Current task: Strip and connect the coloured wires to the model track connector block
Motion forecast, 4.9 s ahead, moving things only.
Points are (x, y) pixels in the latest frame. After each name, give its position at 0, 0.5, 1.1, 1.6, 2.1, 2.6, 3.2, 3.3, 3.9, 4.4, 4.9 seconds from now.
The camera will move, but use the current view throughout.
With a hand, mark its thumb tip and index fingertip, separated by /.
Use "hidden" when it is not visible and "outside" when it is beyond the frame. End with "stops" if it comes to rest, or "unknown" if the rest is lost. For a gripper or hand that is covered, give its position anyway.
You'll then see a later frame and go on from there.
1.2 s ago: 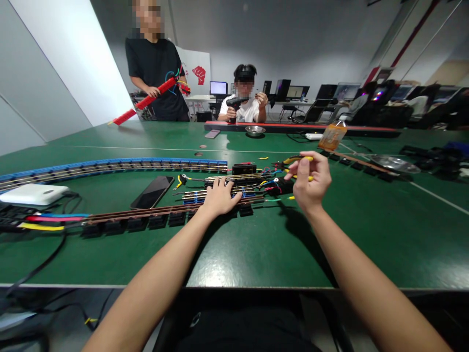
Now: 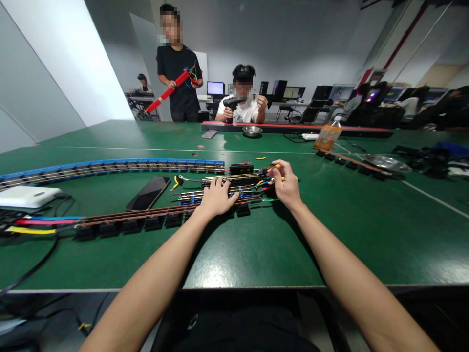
yellow-handled pliers: (275, 171) (266, 180) (263, 183) (264, 184) (262, 183) (269, 177) (293, 166) (293, 168) (286, 170) (278, 177) (265, 188)
right hand: (273, 168)/(273, 164) (263, 176)/(263, 180) (261, 195)/(259, 195) (263, 198)/(260, 198) (257, 191)/(256, 184) (274, 169)/(266, 173) (297, 159)/(295, 156) (297, 160)/(295, 158) (291, 162)/(288, 161) (272, 174)/(269, 177) (259, 187)/(259, 191)

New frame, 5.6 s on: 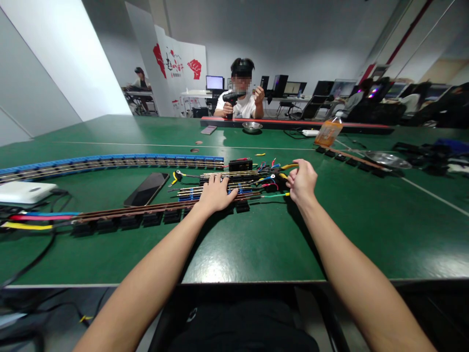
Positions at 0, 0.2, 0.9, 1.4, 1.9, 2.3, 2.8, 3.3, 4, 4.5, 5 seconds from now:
yellow-handled pliers: (287, 171) (290, 171) (281, 165) (274, 160) (268, 170) (264, 176) (275, 167) (284, 170) (284, 157) (282, 182) (267, 186)
right hand: (299, 157)/(295, 163) (306, 154)/(299, 163) (289, 152)/(281, 156) (274, 144)/(271, 153) (262, 168)/(259, 170) (259, 174)/(255, 175) (274, 159)/(272, 163) (292, 158)/(292, 161) (280, 158)/(281, 148) (285, 185)/(285, 172) (269, 193)/(266, 179)

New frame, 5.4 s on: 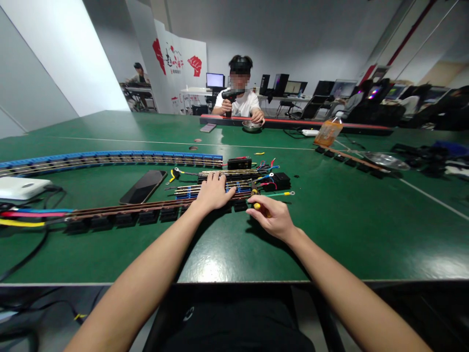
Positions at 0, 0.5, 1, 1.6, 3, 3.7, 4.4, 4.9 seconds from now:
yellow-handled pliers: (256, 200) (254, 198) (264, 193) (266, 192) (266, 194) (279, 189) stops
right hand: (248, 210)/(247, 204) (247, 214)/(242, 208) (261, 198)/(258, 191) (263, 197)/(260, 189) (262, 196)/(259, 195) (280, 191)/(279, 182) (291, 186)/(285, 180) (290, 184)/(284, 178)

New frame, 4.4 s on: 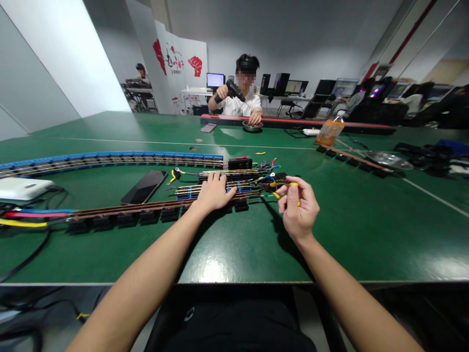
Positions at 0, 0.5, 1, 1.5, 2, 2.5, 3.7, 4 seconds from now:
yellow-handled pliers: (282, 189) (281, 189) (260, 199) (258, 199) (258, 199) (278, 189) (291, 188) (275, 197)
right hand: (291, 186)/(286, 179) (291, 184)/(285, 178) (259, 203)/(252, 197) (247, 219)/(241, 213) (253, 209)/(247, 203) (291, 179)/(287, 181) (298, 182)/(296, 171) (267, 199)/(266, 186)

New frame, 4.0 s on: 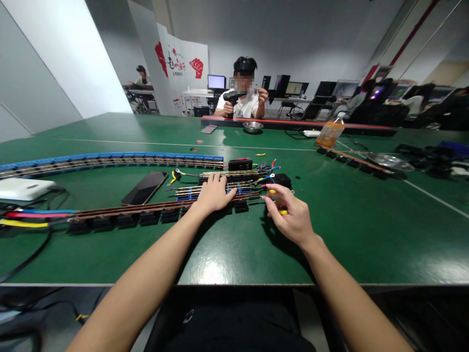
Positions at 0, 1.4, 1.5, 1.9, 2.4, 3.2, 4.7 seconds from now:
yellow-handled pliers: (275, 198) (277, 206) (278, 204) (283, 202) (288, 202) (272, 186) (256, 193)
right hand: (266, 200)/(266, 188) (269, 201)/(267, 200) (273, 197)/(272, 197) (279, 198)/(281, 189) (289, 205)/(298, 190) (270, 186)/(272, 176) (243, 209)/(245, 209)

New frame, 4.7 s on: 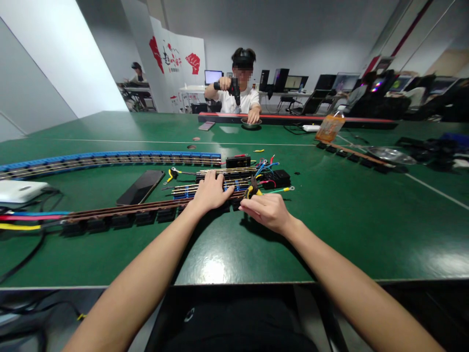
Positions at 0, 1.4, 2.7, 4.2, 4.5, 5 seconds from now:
yellow-handled pliers: (254, 191) (268, 186) (292, 166) (272, 173) (265, 181) (270, 172)
left hand: (233, 186)/(223, 180) (233, 186)/(224, 181) (234, 186)/(224, 182) (233, 186)/(225, 181) (234, 186)/(226, 174) (237, 188)/(228, 172)
right hand: (241, 208)/(243, 207) (266, 184)/(266, 183) (293, 164)/(304, 152) (267, 171)/(268, 172) (260, 179)/(260, 180) (269, 168)/(266, 169)

